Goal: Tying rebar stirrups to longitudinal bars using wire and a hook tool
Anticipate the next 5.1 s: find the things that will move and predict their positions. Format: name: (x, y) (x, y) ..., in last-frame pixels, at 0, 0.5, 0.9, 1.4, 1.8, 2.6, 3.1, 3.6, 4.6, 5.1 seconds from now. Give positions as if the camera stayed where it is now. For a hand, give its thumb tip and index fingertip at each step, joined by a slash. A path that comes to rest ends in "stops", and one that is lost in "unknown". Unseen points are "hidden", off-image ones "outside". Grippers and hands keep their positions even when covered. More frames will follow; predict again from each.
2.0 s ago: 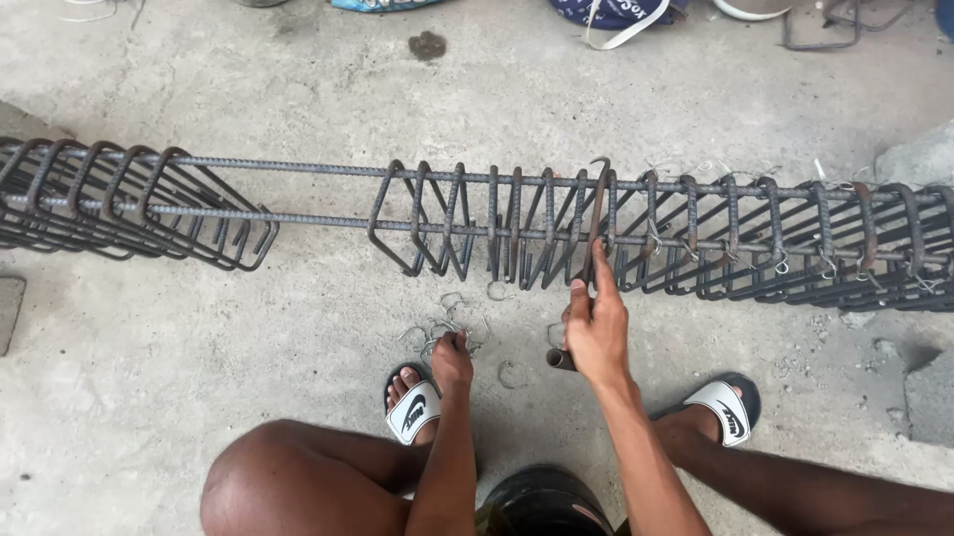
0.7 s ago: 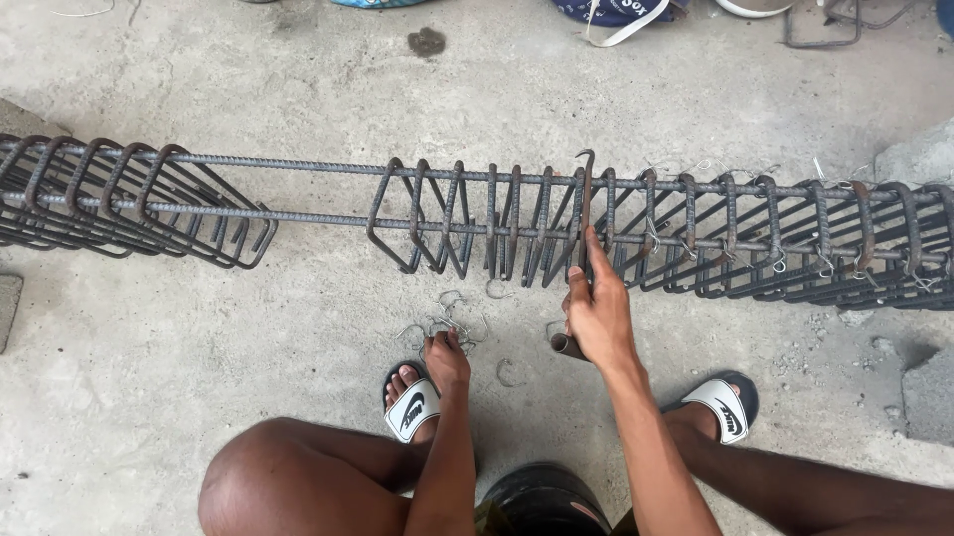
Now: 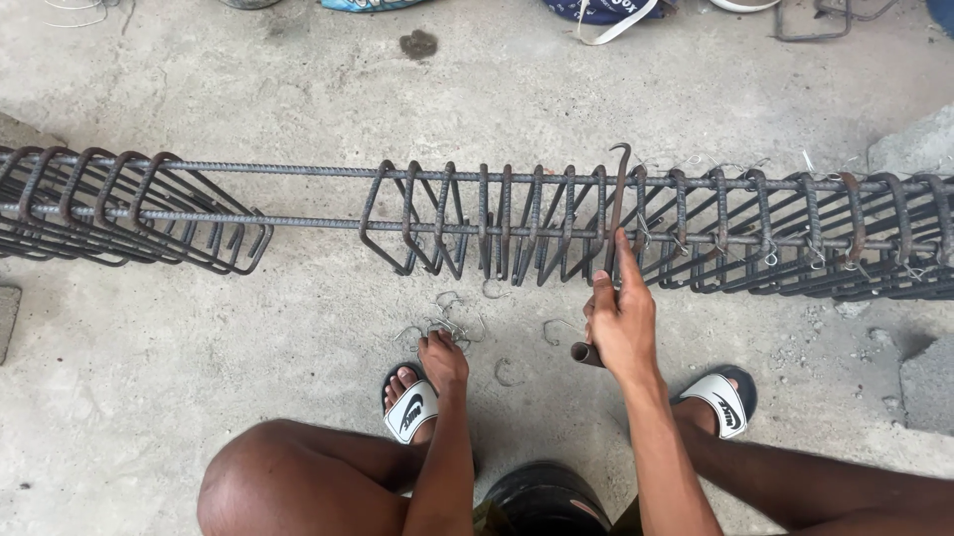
steel rebar tying hook with T-handle: (610, 253) (610, 278) (621, 278) (620, 276) (604, 273) (578, 273) (598, 270) (648, 215) (859, 219) (816, 206)
left hand: (442, 329)/(445, 339) (446, 325)/(443, 335) (439, 328)/(426, 327) (433, 335)/(429, 329) (439, 333)/(427, 326) (444, 335)/(427, 325) (443, 329)/(424, 318) (439, 328)/(434, 328) (558, 301)/(543, 312) (583, 305)/(598, 265)
right hand: (603, 277)/(616, 235) (601, 300)/(609, 255) (612, 296)/(622, 249) (609, 289)/(619, 246) (589, 288)/(600, 238) (562, 286)/(576, 237) (584, 286)/(594, 241) (635, 236)/(635, 177) (854, 251)/(865, 208) (812, 234)/(826, 209)

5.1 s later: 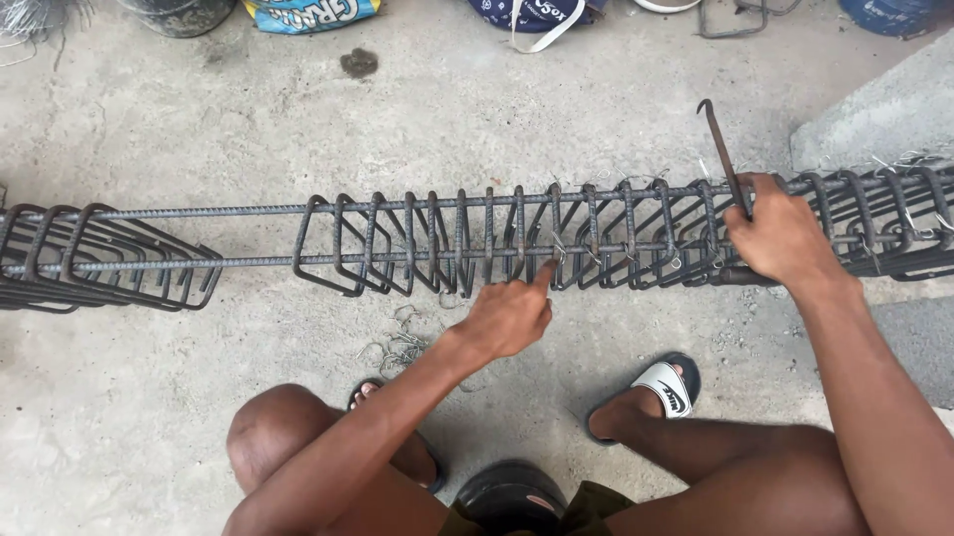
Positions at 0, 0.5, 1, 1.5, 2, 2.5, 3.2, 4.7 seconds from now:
short piece of tie wire: hidden hidden (487, 257) (471, 261) (500, 251) (513, 259) (541, 250) (559, 284)
left hand: (534, 302)/(546, 262) (536, 295)/(536, 297) (472, 243)/(486, 226) (463, 237)/(470, 227) (476, 234)/(483, 224) (506, 233)/(513, 209) (517, 207)/(518, 244) (542, 276)/(534, 316)
right hand: (741, 216)/(754, 189) (743, 212)/(751, 185) (755, 221)/(754, 186) (746, 231)/(739, 190) (696, 176)/(688, 156) (534, 268)/(537, 262) (563, 235)/(542, 272) (589, 283)/(582, 289)

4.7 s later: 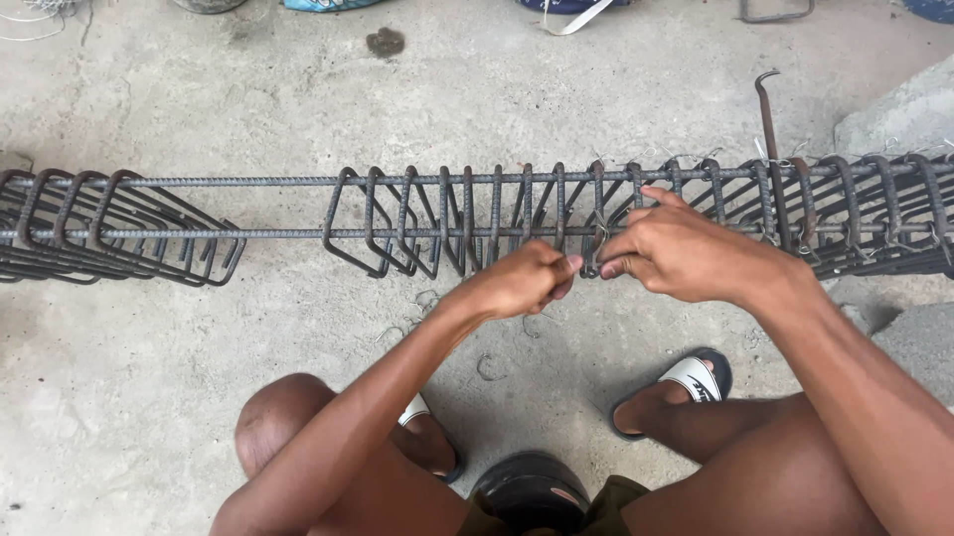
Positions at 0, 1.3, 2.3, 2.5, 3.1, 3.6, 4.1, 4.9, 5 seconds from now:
short piece of tie wire: (587, 268) (594, 234) (588, 244) (597, 246) (591, 244) (582, 240) (574, 228) stops
left hand: (570, 260)/(560, 300) (584, 227)/(575, 261) (574, 236)/(581, 279) (579, 248)/(559, 286) (576, 242)/(560, 276) (573, 234)/(564, 277) (563, 225)/(539, 258) (552, 237)/(539, 261) (555, 231)/(543, 258)
right hand: (620, 269)/(611, 274) (607, 234)/(621, 219) (658, 224)/(617, 213) (668, 230)/(627, 228) (606, 254)/(611, 215) (603, 223)/(611, 217) (633, 233)/(594, 216) (619, 253)/(597, 249) (615, 242)/(597, 236)

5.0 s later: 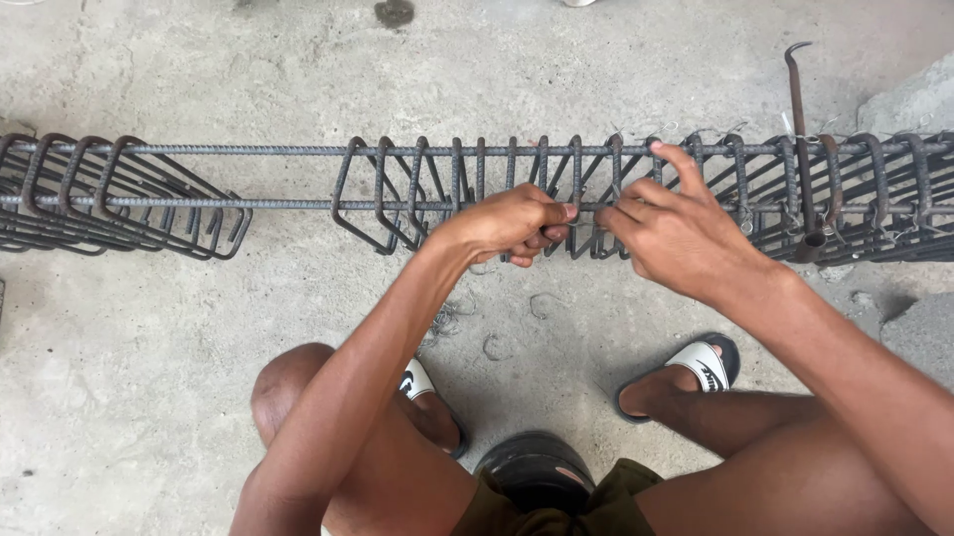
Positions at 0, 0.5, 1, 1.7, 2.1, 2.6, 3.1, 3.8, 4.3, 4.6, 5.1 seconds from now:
short piece of tie wire: (587, 211) (597, 205) (601, 179) (610, 158) (611, 160) (610, 186) (642, 163) (603, 142) (579, 144) (575, 157) (573, 167)
left hand: (569, 209)/(556, 237) (586, 197)/(580, 225) (569, 169)/(541, 201) (583, 154)/(580, 169) (588, 165)/(597, 169) (585, 176)/(592, 189) (617, 133)/(613, 133) (529, 119)/(516, 123) (540, 116)/(541, 128) (549, 147)/(547, 162) (557, 155)/(547, 148)
right hand: (631, 222)/(613, 216) (617, 190)/(641, 194) (650, 188)/(644, 167) (654, 184)/(641, 176) (657, 181)/(638, 174) (665, 205)/(625, 188) (738, 178)/(702, 154) (681, 147)/(686, 158) (606, 160)/(614, 166) (589, 171)/(600, 171) (596, 178)/(600, 177)

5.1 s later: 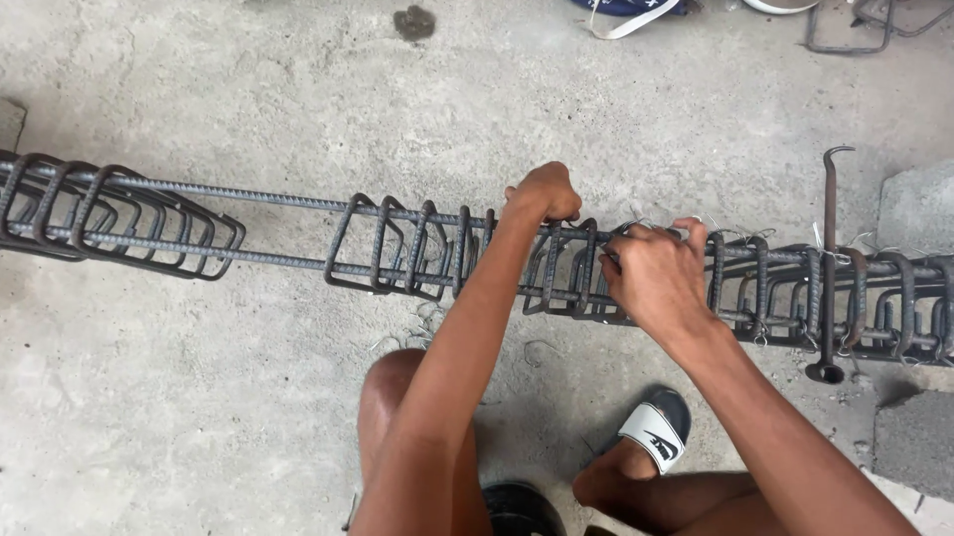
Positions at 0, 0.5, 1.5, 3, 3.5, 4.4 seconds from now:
short piece of tie wire: (587, 235) (577, 224) (580, 216) hidden hidden (607, 214)
left hand: (572, 213)/(562, 201) (569, 202)/(560, 193) (579, 193)/(581, 193) (590, 240)/(601, 222) (604, 242)/(595, 209) (595, 210)/(588, 217)
right hand: (610, 262)/(614, 260) (607, 264)/(614, 267) (611, 253)/(611, 257) (621, 245)/(609, 206) (609, 248)/(624, 208) (796, 270)/(821, 276)

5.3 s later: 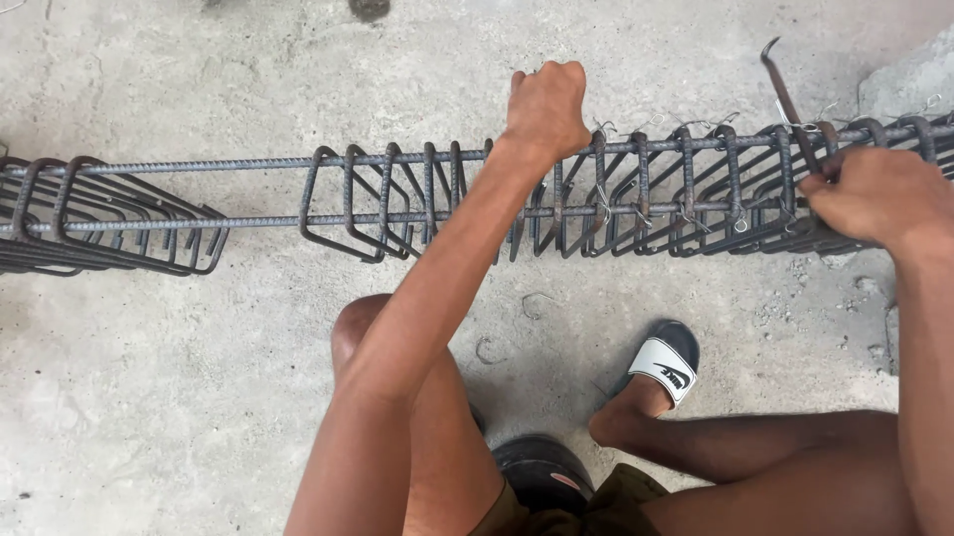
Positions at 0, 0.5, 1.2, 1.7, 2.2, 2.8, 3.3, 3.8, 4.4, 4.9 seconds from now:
steel rebar tying hook with T-handle: (803, 141) (902, 134) (706, 238) (671, 237) (643, 255) (644, 258) (635, 262) (633, 268) (626, 269) (621, 271)
left hand: (560, 126)/(567, 106) (576, 135)/(577, 106) (586, 134)/(582, 109) (585, 142)/(581, 125) (563, 130)/(579, 118) (576, 149)/(578, 134) (580, 133)/(579, 130) (577, 132)/(578, 130) (576, 140)/(579, 143) (559, 138)/(570, 144)
right hand: (815, 182)/(835, 200) (910, 151)/(927, 150) (757, 282)/(758, 263) (712, 282)/(729, 263) (679, 312)/(694, 289) (680, 308)/(691, 290) (663, 323)/(664, 284) (650, 332)/(652, 299) (644, 332)/(633, 307) (651, 325)/(626, 305)

